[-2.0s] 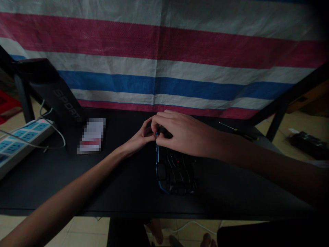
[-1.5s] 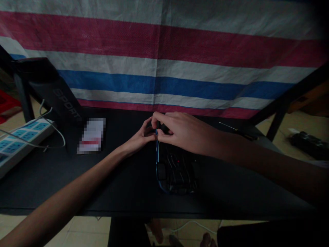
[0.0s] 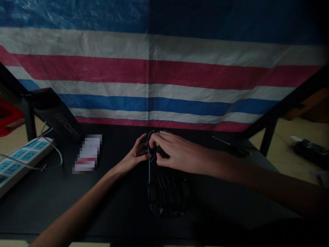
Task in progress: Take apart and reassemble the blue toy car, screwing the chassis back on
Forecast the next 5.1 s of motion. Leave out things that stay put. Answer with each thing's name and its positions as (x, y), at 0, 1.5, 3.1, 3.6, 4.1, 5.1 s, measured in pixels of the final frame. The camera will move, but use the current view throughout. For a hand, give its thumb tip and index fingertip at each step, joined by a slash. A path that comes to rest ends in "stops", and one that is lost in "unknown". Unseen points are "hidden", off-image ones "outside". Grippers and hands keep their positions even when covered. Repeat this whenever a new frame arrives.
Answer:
small black-handled screwdriver: (161, 152) (149, 149) (152, 160) (159, 154) (198, 157) (195, 168)
right hand: (158, 156)/(153, 151) (146, 152)/(146, 147) (159, 155)/(149, 155) (160, 145)/(158, 138) (193, 145)/(187, 141) (150, 142)/(163, 129)

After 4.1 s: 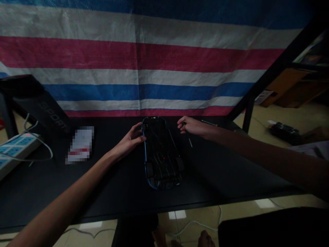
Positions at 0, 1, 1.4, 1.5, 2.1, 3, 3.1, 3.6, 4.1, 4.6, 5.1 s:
blue toy car body shell: (160, 152) (161, 153) (161, 149) (159, 151) (156, 154) (155, 153) (155, 153) (152, 161) (156, 154) stops
black toy car chassis with wheels: (162, 151) (163, 150) (164, 147) (165, 148) (166, 150) (164, 151) (161, 152) (160, 160) (173, 144) (188, 143) (188, 150)
small black-handled screwdriver: (187, 134) (186, 144) (186, 144) (186, 144) (186, 144) (186, 144) (186, 144) hidden hidden hidden hidden
left hand: (146, 138)/(144, 123) (146, 138)/(143, 120) (146, 137)/(142, 118) (147, 138)/(141, 118) (148, 142)/(140, 118) (147, 141)/(139, 116) (147, 141)/(139, 117) stops
right hand: (183, 128)/(177, 124) (142, 127)/(154, 116) (138, 124)/(153, 110) (138, 122)/(153, 111) (140, 121)/(152, 113) (138, 120)/(147, 114) (138, 122)/(148, 113) (139, 145)/(145, 119) (164, 124)/(161, 124) (192, 128)/(186, 126) (190, 135)/(185, 132)

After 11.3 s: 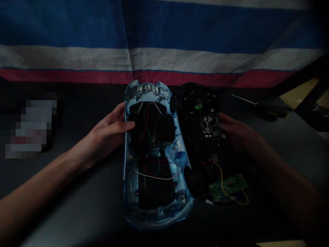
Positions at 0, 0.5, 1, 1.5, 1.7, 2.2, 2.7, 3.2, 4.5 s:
blue toy car body shell: (154, 151) (152, 148) (148, 144) (147, 145) (149, 148) (148, 150) (149, 151) (151, 153) (152, 155)
black toy car chassis with wheels: (210, 143) (210, 143) (211, 144) (215, 136) (231, 136) (243, 139) (193, 142) (145, 145) (147, 147)
left hand: (137, 124)/(142, 104) (135, 125)/(139, 103) (128, 124)/(135, 101) (126, 121)/(133, 101) (127, 120)/(133, 100) (128, 124)/(135, 102) (129, 124)/(135, 103) (128, 121)/(133, 101) (127, 130)/(131, 102)

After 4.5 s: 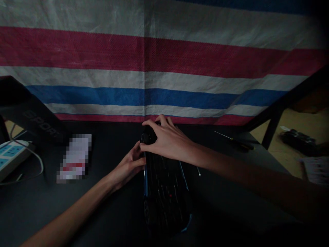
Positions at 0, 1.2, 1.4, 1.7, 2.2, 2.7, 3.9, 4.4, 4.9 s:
black toy car chassis with wheels: (163, 173) (164, 182) (163, 182) (161, 183) (164, 183) (163, 182) (170, 184) (170, 180) (173, 179)
left hand: (150, 161)/(150, 140) (151, 160)/(151, 140) (151, 163)/(153, 144) (151, 165)/(152, 149) (152, 166)/(153, 144) stops
right hand: (141, 147)/(143, 127) (145, 147)/(150, 124) (142, 148)/(154, 124) (139, 151)/(151, 120) (140, 160)/(148, 120) (140, 158)/(148, 117) (177, 142)/(172, 124) (181, 147)/(176, 135) (187, 163)/(188, 162)

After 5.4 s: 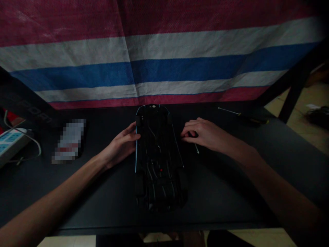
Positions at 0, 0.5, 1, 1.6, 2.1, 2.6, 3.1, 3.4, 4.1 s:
small black-handled screwdriver: (194, 139) (194, 139) (194, 139) (194, 139) (190, 138) (197, 122) (196, 126) (196, 130) (198, 129)
right hand: (182, 140)/(182, 141) (175, 136)/(174, 136) (173, 142)/(173, 140) (179, 128)/(176, 127) (184, 129)/(183, 124) (196, 127)/(210, 115) (195, 131)/(213, 124) (193, 137)/(207, 132) (194, 125)/(190, 122)

